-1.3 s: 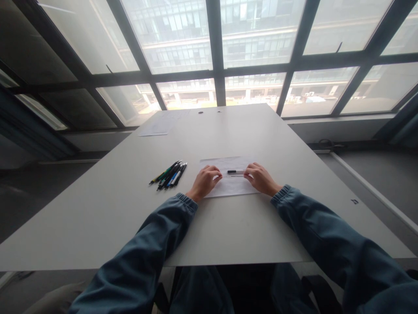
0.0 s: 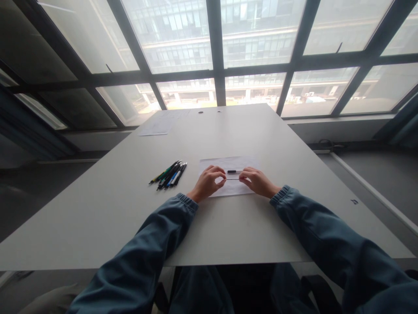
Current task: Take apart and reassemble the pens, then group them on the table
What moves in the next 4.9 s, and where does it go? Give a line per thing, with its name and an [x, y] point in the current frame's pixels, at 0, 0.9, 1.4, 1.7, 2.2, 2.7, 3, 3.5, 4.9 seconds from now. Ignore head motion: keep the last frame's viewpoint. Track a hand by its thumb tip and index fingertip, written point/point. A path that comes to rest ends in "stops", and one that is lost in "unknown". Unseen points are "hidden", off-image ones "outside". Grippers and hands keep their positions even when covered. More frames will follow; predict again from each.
clear pen with black grip: [236, 172] [236, 172] [236, 172] [236, 172] [236, 172] [236, 172] [236, 172] [236, 172] [243, 167]
thin pen ink refill: [233, 180] [237, 175] [233, 174] [233, 173] [233, 175] [233, 176] [233, 177] [230, 171] [221, 165]
left hand: [225, 179]/[226, 181] [215, 171]/[218, 170] [225, 171]/[222, 171] [226, 172]/[222, 172] [229, 175]/[225, 174] [229, 177]/[229, 175] [230, 178]/[230, 177] [224, 171]/[225, 173] [213, 167]/[214, 168]
right hand: [240, 179]/[240, 182] [242, 175]/[241, 178] [243, 172]/[241, 175] [243, 173]/[240, 175] [241, 174]/[239, 177] [240, 176]/[238, 180] [239, 177]/[237, 182] [246, 168]/[241, 166] [249, 167]/[248, 169]

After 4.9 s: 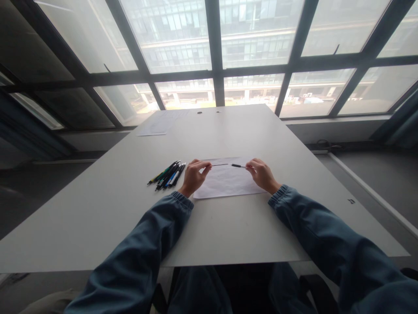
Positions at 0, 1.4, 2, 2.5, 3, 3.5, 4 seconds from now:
clear pen with black grip: [241, 167] [234, 171] stops
left hand: [211, 166]/[212, 168] [220, 171]/[220, 172] [222, 173]/[222, 168] [223, 172]/[221, 169] [221, 170]/[220, 169] [222, 171]/[221, 170] [222, 170]/[221, 172]
right hand: [247, 167]/[246, 169] [240, 171]/[240, 173] stops

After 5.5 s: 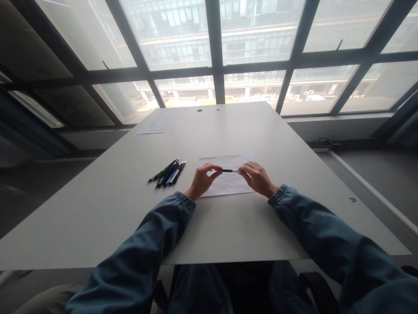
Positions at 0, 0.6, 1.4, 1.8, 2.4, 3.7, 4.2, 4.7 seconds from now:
left hand: [223, 172]/[223, 170] [219, 166]/[216, 178] [224, 172]/[221, 168] [220, 168]/[218, 179] [225, 174]/[223, 167] [224, 174]/[224, 172] [224, 174]/[224, 173] [221, 170]/[220, 175]
right hand: [240, 172]/[239, 174] [240, 172]/[239, 174] [240, 172]/[239, 174] [240, 172]/[238, 174] [240, 172]/[239, 174] [240, 172]/[239, 174] [240, 173]/[239, 176] [242, 167]/[240, 165]

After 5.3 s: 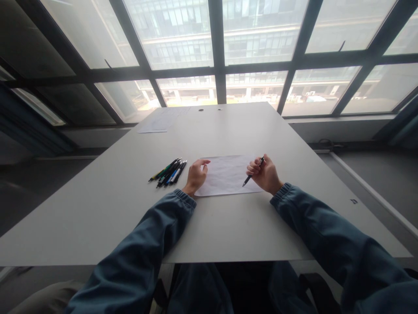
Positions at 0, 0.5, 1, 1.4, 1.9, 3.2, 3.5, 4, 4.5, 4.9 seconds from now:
clear pen with black grip: [253, 173] [256, 173] [256, 169] [247, 163] [256, 167] [247, 171] [247, 171] [257, 165] [244, 171] [237, 167]
white sheet of paper: [231, 175] [231, 175] [240, 185] [248, 190] stops
left hand: [206, 166]/[211, 162] [206, 169]/[211, 166] [224, 182]/[224, 173] [229, 190]/[230, 173] [230, 190]/[230, 174] [229, 187]/[230, 172] [230, 187]/[230, 172] [228, 188]/[229, 172] [229, 175]/[228, 173] [227, 172]/[225, 173]
right hand: [265, 151]/[260, 165] [263, 154]/[259, 160] [270, 150]/[253, 156] [248, 159]/[245, 162] [240, 166]/[241, 166] [234, 175]/[239, 176] [235, 175]/[239, 177] [242, 165]/[245, 168] [239, 171]/[240, 172] [252, 157]/[244, 159]

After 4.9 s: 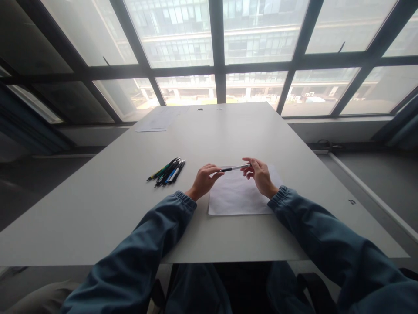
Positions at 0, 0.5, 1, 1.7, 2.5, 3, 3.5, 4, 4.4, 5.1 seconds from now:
clear pen with black grip: [236, 168] [234, 169] [231, 168] [275, 143] [276, 141] [277, 143] [275, 141] stops
dark pen with clip: hidden hidden hidden hidden hidden hidden hidden [171, 162] [167, 161] [215, 159]
left hand: [226, 173]/[224, 173] [225, 174]/[225, 174] [219, 168]/[219, 167] [219, 168]/[221, 169] [215, 163]/[219, 164] [214, 164]/[218, 164] [180, 158]/[181, 157] [174, 165]/[171, 168] [169, 160]/[168, 165] [203, 157]/[204, 158]
right hand: [251, 158]/[243, 160] [247, 162]/[241, 158] [241, 171]/[238, 170] [278, 148]/[278, 150] [276, 145]/[279, 147] [277, 146]/[282, 146] [279, 141]/[279, 143] [279, 140]/[278, 142] [280, 139]/[278, 142] [233, 157]/[231, 161]

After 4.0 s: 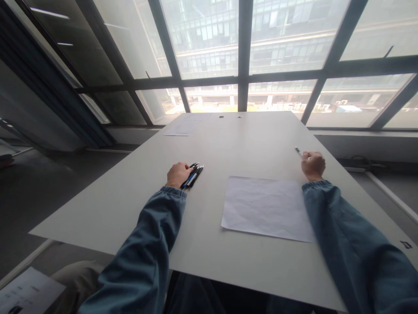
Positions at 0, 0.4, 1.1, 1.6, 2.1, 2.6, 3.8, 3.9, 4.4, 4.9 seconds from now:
dark pen with clip: [191, 167] [187, 165] [234, 169] [250, 175] stops
left hand: [193, 169]/[190, 171] [190, 165]/[188, 168] [222, 166]/[223, 166] [236, 177]/[235, 175] stops
right hand: [306, 154]/[304, 156] [306, 153]/[304, 155] [253, 170]/[250, 172] [266, 177]/[264, 174] [267, 177]/[267, 176] stops

